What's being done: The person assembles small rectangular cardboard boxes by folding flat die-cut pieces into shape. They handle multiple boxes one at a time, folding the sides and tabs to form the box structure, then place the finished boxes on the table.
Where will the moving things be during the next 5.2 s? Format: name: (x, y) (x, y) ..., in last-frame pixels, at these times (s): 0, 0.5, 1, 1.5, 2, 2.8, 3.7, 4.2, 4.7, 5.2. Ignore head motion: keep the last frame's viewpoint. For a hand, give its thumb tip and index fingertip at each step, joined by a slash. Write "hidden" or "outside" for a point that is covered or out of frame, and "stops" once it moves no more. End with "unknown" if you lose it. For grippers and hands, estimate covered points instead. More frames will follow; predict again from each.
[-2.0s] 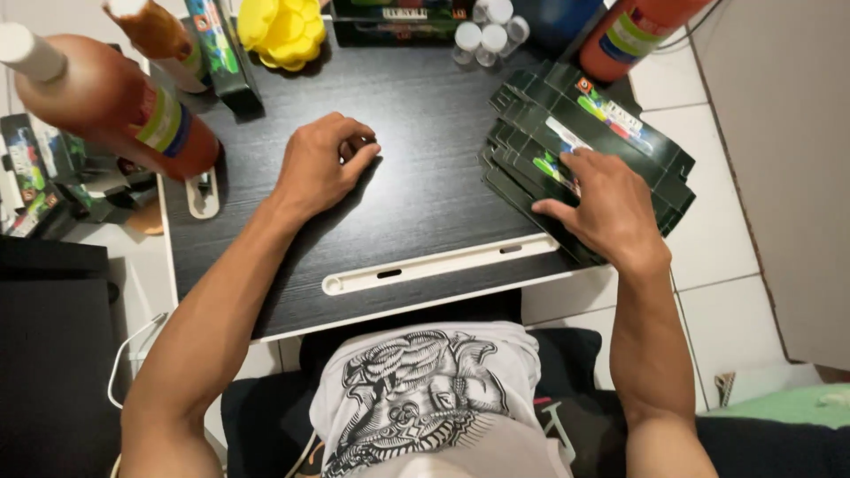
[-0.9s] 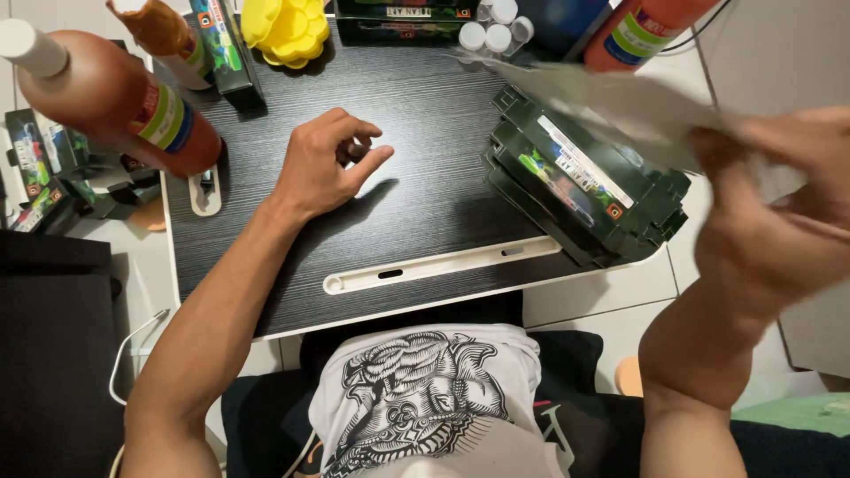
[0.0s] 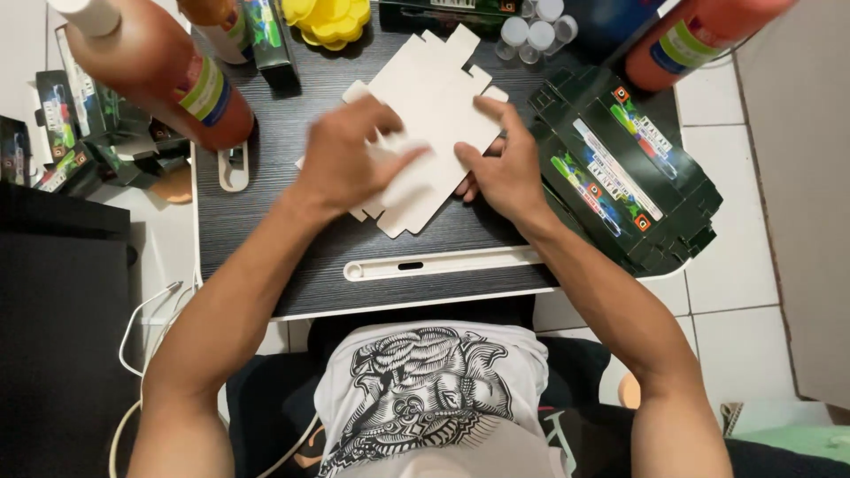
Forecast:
dark green die-cut cardboard box blank: (414, 130) (393, 132) (389, 132) (388, 131) (390, 131) (392, 133) stops
left hand: (423, 152)/(403, 129) (436, 179)/(421, 174) (438, 174)/(435, 156) (436, 186)/(438, 147) (437, 185)/(439, 144) (445, 167)/(445, 130) (433, 151)/(445, 128) (433, 150)/(446, 129) (429, 163)/(446, 126) (440, 217)/(442, 129)
right hand: (461, 148)/(478, 97) (461, 138)/(462, 97) (446, 131)/(453, 127) (445, 134)/(473, 101) (452, 102)/(479, 95) (483, 119)/(459, 89) (463, 187)/(446, 161) (450, 228)/(437, 205) (438, 190)/(482, 170) (436, 166)/(469, 131)

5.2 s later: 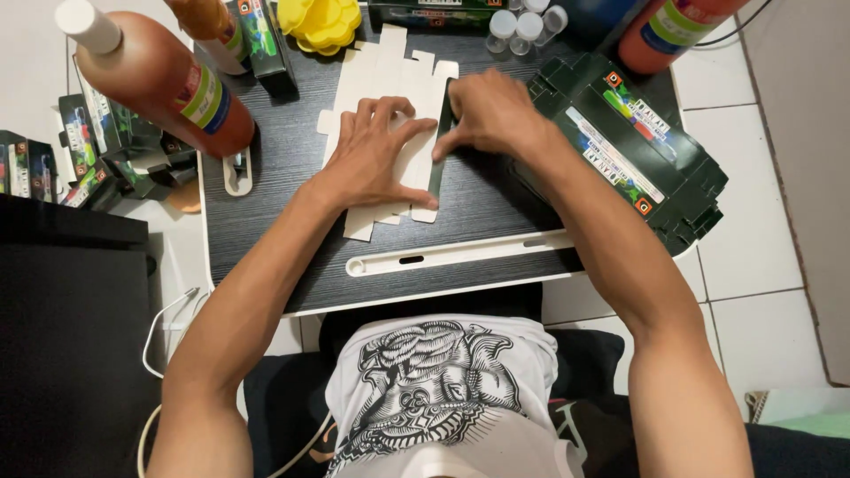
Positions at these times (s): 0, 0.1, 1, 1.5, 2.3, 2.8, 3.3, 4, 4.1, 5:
dark green die-cut cardboard box blank: (389, 133) (388, 132) (390, 134) (388, 134) (394, 147) stops
left hand: (437, 210)/(435, 124) (437, 211)/(435, 124) (452, 216)/(432, 124) (451, 164)/(436, 159) (418, 155)/(426, 115) (420, 169)/(419, 118) (419, 169)/(417, 117) (425, 195)/(417, 123) stops
right hand: (432, 161)/(462, 124) (433, 147)/(470, 108) (446, 81)/(471, 81) (449, 89)/(459, 61) (431, 107)/(437, 79) (430, 88)/(464, 93) (425, 151)/(463, 150) (427, 209)/(459, 191) (425, 209)/(460, 177) (422, 130)/(465, 105)

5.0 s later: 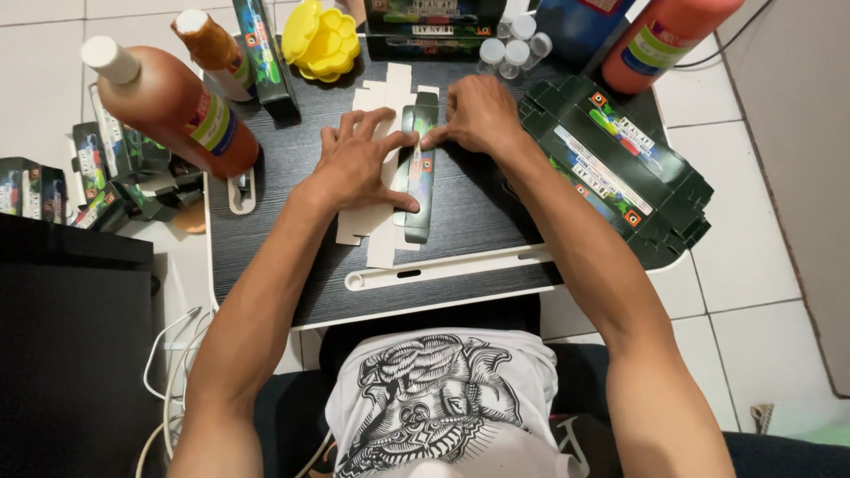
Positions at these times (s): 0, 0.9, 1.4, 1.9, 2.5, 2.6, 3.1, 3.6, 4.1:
left hand: (417, 214)/(418, 145) (419, 213)/(418, 139) (429, 200)/(404, 127) (440, 177)/(396, 119) (389, 135)/(370, 101) (389, 141)/(360, 103) (391, 158)/(386, 120) (410, 196)/(388, 120) (410, 197)/(388, 119)
right hand: (418, 149)/(459, 125) (425, 96)/(463, 112) (422, 115)/(454, 109) (423, 113)/(450, 123) (400, 114)/(407, 92) (393, 121)/(407, 99) (410, 113)/(423, 110) (400, 107)/(431, 105) (405, 168)/(442, 158)

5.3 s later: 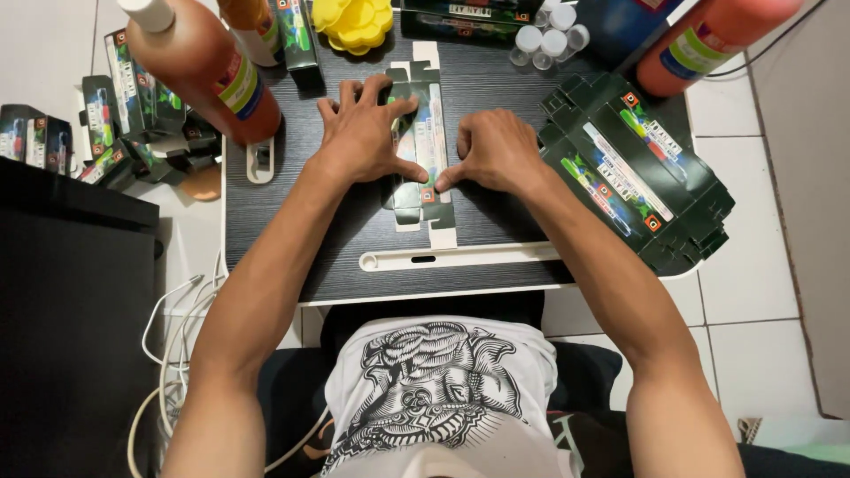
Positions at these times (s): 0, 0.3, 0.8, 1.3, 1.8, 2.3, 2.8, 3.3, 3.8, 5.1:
dark green die-cut cardboard box blank: (417, 147) (417, 147) (417, 146) (416, 146) (417, 147) (415, 150) (424, 148) (430, 141) (457, 130) (413, 151)
left hand: (430, 185)/(417, 102) (429, 184)/(416, 103) (429, 184)/(417, 102) (428, 184)/(414, 103) (431, 179)/(412, 101) (426, 181)/(411, 106) (433, 181)/(409, 80) (429, 122)/(405, 76) (452, 210)/(460, 130) (435, 165)/(424, 145)
right hand: (436, 193)/(471, 160) (428, 157)/(466, 128) (420, 107)/(466, 94) (424, 66)/(470, 86) (421, 101)/(464, 108) (435, 166)/(472, 163) (428, 214)/(477, 182) (431, 159)/(457, 114) (504, 103)/(489, 66) (443, 147)/(463, 121)

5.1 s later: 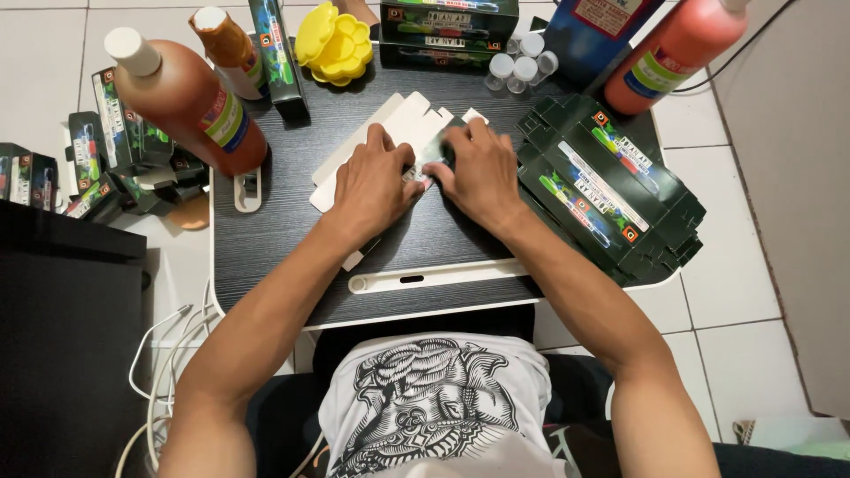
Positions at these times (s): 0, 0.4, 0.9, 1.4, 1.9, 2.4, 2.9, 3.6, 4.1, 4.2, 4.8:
dark green die-cut cardboard box blank: (398, 173) (401, 193) (400, 190) (401, 190) (402, 190) (403, 192) (403, 192) (401, 192) (404, 185) (400, 176) (396, 170)
left hand: (419, 185)/(409, 167) (418, 210)/(402, 172) (413, 217)/(407, 168) (413, 203)/(402, 165) (413, 203)/(401, 168) (412, 205)/(402, 167) (406, 225)/(402, 166) (404, 222)/(401, 168) (420, 194)/(397, 137) (425, 181)/(403, 136) (426, 166)/(437, 139)
right hand: (427, 168)/(445, 143) (419, 185)/(436, 140) (429, 132)/(461, 119) (428, 168)/(456, 147) (420, 213)/(452, 206) (416, 262)/(444, 235) (419, 219)/(447, 182) (429, 149)/(452, 139) (435, 121)/(453, 127) (431, 121)/(448, 128) (440, 153)/(440, 138)

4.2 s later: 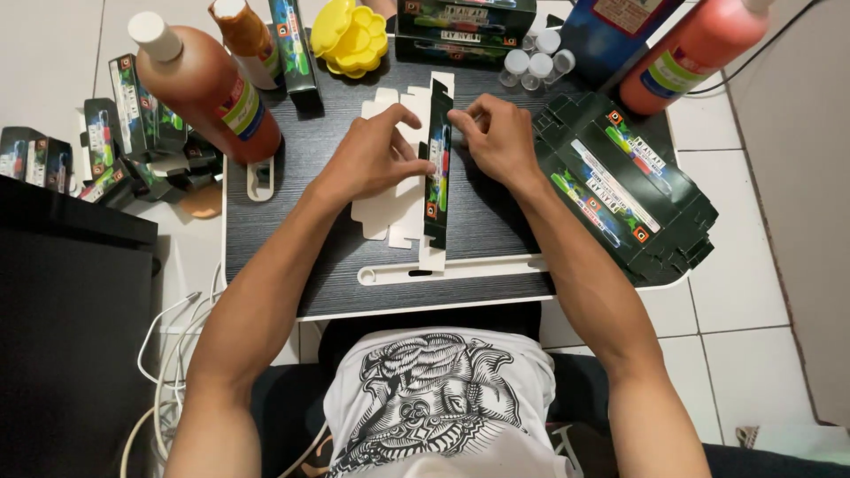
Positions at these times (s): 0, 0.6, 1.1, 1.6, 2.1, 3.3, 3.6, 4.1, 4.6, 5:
dark green die-cut cardboard box blank: (413, 170) (409, 163) (415, 170) (410, 169) (406, 173) (432, 103) (443, 99) (405, 168) (415, 172) (423, 187)
left hand: (438, 175)/(417, 129) (440, 160)/(452, 133) (422, 151)/(423, 131) (423, 153)/(421, 134) (423, 159)/(419, 141) (406, 111)/(386, 94) (407, 109)/(398, 109) (432, 208)/(431, 207) (404, 135)/(389, 93) (409, 132)/(410, 127)
right hand: (446, 115)/(463, 122) (454, 147)/(453, 132) (451, 146)/(459, 121) (459, 135)/(465, 126) (450, 157)/(456, 137) (492, 98)/(499, 82) (460, 107)/(472, 107) (465, 128)/(471, 101) (470, 135)/(477, 86) (431, 141)/(425, 112)

